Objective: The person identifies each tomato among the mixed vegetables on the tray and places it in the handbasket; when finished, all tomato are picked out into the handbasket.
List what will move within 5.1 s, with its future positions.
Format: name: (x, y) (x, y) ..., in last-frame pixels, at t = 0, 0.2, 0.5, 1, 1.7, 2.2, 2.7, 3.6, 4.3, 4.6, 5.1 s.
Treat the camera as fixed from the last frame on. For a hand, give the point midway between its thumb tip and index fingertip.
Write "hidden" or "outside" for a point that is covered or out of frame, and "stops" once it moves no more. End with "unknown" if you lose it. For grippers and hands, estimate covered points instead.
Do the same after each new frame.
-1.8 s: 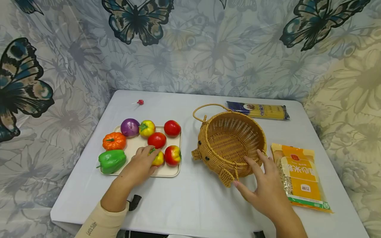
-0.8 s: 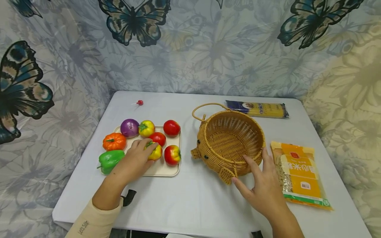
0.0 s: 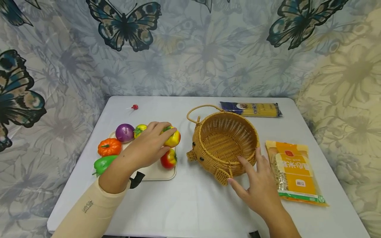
yellow-red tomato: (172, 137) (179, 134) (190, 130) (210, 130) (215, 139) (233, 142) stops
red tomato with yellow top: (168, 159) (168, 159) (168, 159) (168, 159) (168, 159) (168, 159) (168, 159) (169, 160) (168, 160) (168, 155) (172, 143)
left hand: (178, 139) (185, 136) (197, 132) (218, 132) (225, 141) (212, 139) (189, 140) (179, 163) (176, 164) (176, 158) (181, 146)

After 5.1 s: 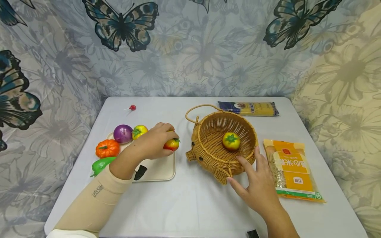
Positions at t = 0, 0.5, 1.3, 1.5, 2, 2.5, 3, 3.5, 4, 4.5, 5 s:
red tomato with yellow top: (171, 143) (188, 132) (217, 139) (219, 141) (216, 153) (233, 157) stops
left hand: (180, 146) (197, 135) (227, 141) (229, 144) (229, 145) (223, 142) (192, 133) (168, 141) (162, 148) stops

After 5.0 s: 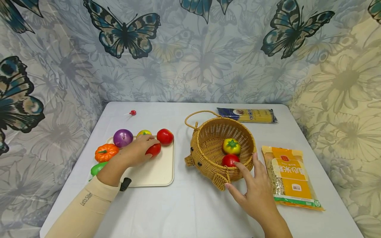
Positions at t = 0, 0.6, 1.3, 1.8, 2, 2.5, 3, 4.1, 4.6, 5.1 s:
red tomato: (153, 149) (161, 141) (192, 132) (214, 138) (218, 141) (217, 146) (210, 148) stops
left hand: (161, 149) (169, 142) (198, 133) (219, 138) (223, 142) (224, 147) (223, 145) (187, 131) (179, 136) (177, 138)

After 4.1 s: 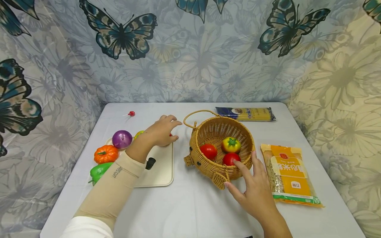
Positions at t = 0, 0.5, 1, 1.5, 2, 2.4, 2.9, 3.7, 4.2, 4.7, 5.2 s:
red tomato: (169, 136) (166, 136) (166, 136) (167, 134) (172, 129) (181, 125) (203, 128) (215, 144) (210, 157) (213, 155) (213, 155)
left hand: (185, 131) (178, 135) (176, 138) (176, 135) (182, 130) (191, 127) (212, 130) (225, 148) (222, 145) (205, 136) (172, 133)

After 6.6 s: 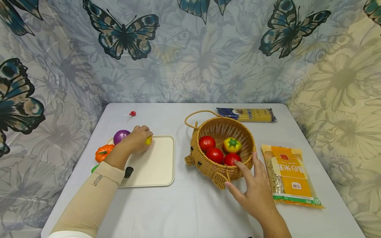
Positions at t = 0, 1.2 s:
yellow tomato: (146, 139) (184, 125)
left hand: (155, 140) (194, 128)

